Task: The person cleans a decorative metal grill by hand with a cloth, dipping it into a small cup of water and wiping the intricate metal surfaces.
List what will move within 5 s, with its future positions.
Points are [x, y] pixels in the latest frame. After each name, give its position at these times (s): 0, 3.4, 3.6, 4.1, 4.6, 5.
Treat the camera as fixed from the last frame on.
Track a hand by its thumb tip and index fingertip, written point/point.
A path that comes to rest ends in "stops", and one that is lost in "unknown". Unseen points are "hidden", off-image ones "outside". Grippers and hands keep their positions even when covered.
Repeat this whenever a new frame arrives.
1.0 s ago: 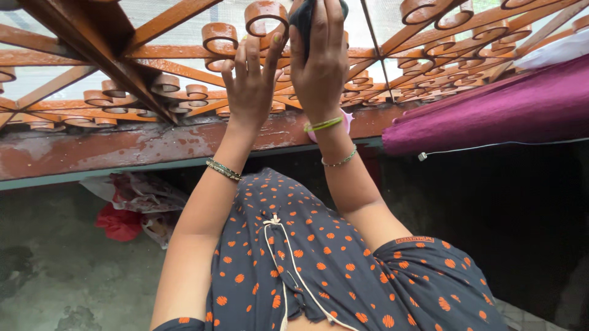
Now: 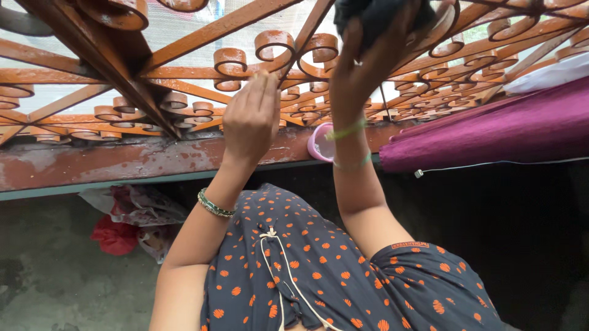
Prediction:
dark grey cloth: [377, 18] hidden hidden hidden [427, 31] [420, 46]
left hand: [279, 94]/[270, 69] outside [479, 2]/outside unknown
right hand: [351, 31]/[397, 13] outside unknown

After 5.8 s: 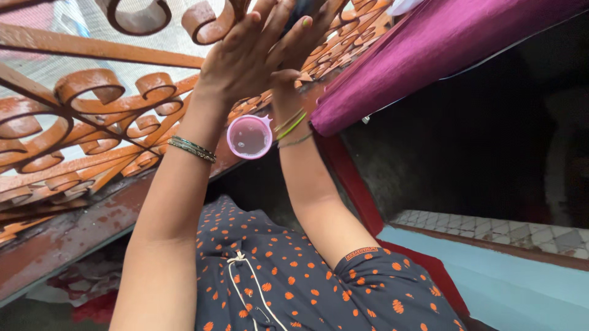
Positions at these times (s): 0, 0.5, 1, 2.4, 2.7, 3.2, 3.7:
dark grey cloth: [302, 11] [264, 55] [289, 54] [261, 68] [246, 89] [306, 38] [249, 92]
left hand: [293, 72]/[295, 20] [221, 97]/[230, 69] [206, 99]/[209, 79] [223, 97]/[212, 73] [222, 96]/[209, 74] [212, 96]/[206, 79] [201, 93]/[198, 79]
right hand: [274, 34]/[317, 15] [252, 58]/[288, 37] [275, 71]/[256, 62] [260, 65]/[263, 51] [251, 85]/[252, 63] [295, 45]/[323, 25] [252, 102]/[262, 78]

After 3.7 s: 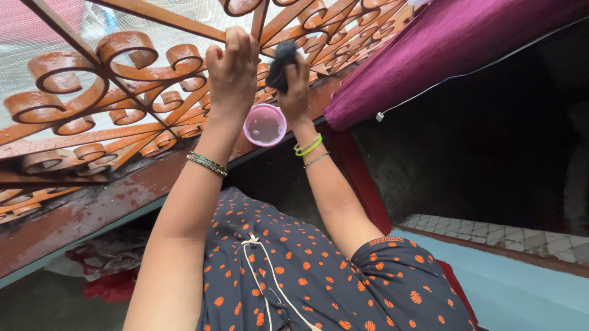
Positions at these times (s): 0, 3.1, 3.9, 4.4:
dark grey cloth: [282, 64] [318, 10] [243, 54] [233, 51]
left hand: [242, 55]/[242, 39] [247, 59]/[248, 35] [203, 88]/[202, 63] [175, 79]/[161, 41]
right hand: [283, 75]/[297, 51] [308, 12]/outside [242, 66]/[258, 36] [232, 58]/[245, 28]

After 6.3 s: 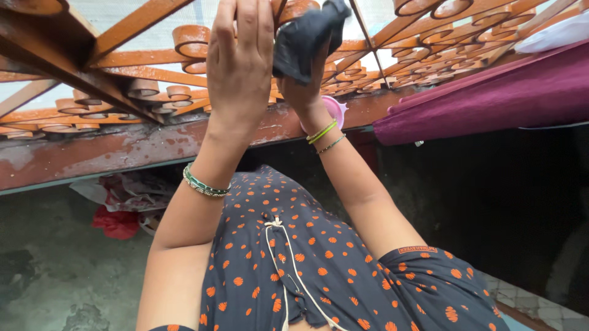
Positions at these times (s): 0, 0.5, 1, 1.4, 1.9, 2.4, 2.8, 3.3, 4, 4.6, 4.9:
dark grey cloth: [306, 41] [308, 19] [288, 32] [293, 61] [337, 53] [329, 55] [378, 63] [362, 63] [388, 82] [340, 91] [324, 104]
pink plastic mug: [328, 114] [328, 114] [328, 114] [328, 114] [328, 114] [328, 114] [328, 114] [328, 114] [328, 114] [328, 114] [310, 125]
left hand: [257, 40]/[260, 1] [260, 39]/[260, 9] [251, 41]/[255, 5] [253, 40]/[260, 10] [244, 42]/[257, 8] [276, 66]/[268, 30] [282, 83]/[295, 60] [283, 90]/[288, 67] [288, 102]/[289, 83] [302, 137]/[300, 117] [298, 136]/[291, 113]
right hand: [285, 55]/[314, 33] [279, 36]/[305, 6] [281, 37]/[292, 21] [285, 78]/[286, 61] [317, 71]/[341, 49] [310, 80]/[328, 53] [348, 76]/[371, 60] [349, 72]/[373, 50] [365, 80]/[385, 66] [328, 101]/[336, 83] [329, 97]/[346, 66]

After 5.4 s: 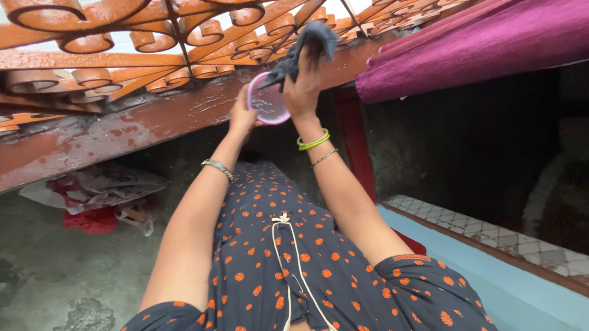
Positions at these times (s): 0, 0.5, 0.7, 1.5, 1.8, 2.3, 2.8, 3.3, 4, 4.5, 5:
dark grey cloth: [308, 51] [279, 37] [276, 41] [244, 82] [303, 38] [253, 69] [283, 56] [317, 40] [265, 77] [348, 60] [283, 73]
pink plastic mug: [271, 98] [221, 109] [211, 108] [201, 99] [201, 99] [201, 99] [201, 99] [201, 99] [201, 99] [201, 99] [219, 102]
left hand: [255, 113]/[253, 83] [211, 132]/[196, 100] [203, 133]/[186, 100] [218, 110]/[211, 95] [330, 221]/[335, 212] [302, 159]/[307, 148] [268, 75]/[271, 48] [257, 74]/[258, 42] [260, 76]/[255, 51] [248, 109]/[249, 82] [214, 124]/[182, 117]
right hand: [290, 68]/[306, 38] [255, 55]/[260, 29] [260, 58]/[258, 36] [248, 79]/[255, 43] [289, 58]/[278, 35] [262, 82]/[255, 61] [283, 61]/[293, 30] [321, 43]/[351, 25] [239, 99]/[246, 77] [338, 81]/[335, 56] [277, 96]/[268, 71]

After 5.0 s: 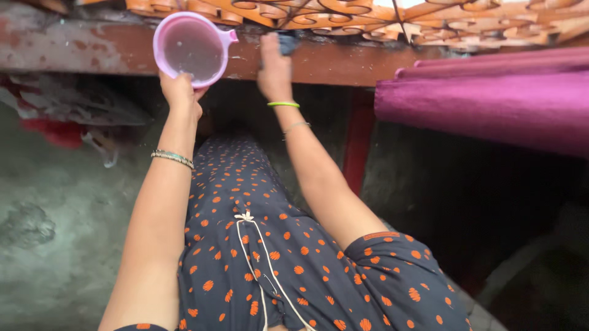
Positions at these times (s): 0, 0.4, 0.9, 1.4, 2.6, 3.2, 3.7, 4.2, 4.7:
dark grey cloth: [283, 44] [272, 43] [190, 21] [128, 14] [119, 4] [116, 1] [135, 13] [127, 8] [144, 6]
pink plastic mug: [190, 51] [163, 65] [64, 63] outside outside outside outside outside outside
left hand: [185, 73]/[151, 53] [171, 94]/[154, 67] [92, 97]/[69, 74] [17, 86]/outside [33, 53]/[0, 26] [33, 48]/outside [25, 44]/outside [21, 44]/outside [32, 46]/[0, 26]
right hand: [270, 67]/[267, 36] [260, 66]/[272, 37] [173, 42]/[183, 15] [136, 24]/[140, 6] [106, 17]/outside [112, 16]/outside [139, 33]/[132, 5] [127, 26]/[125, 6] [136, 18]/[148, 2]

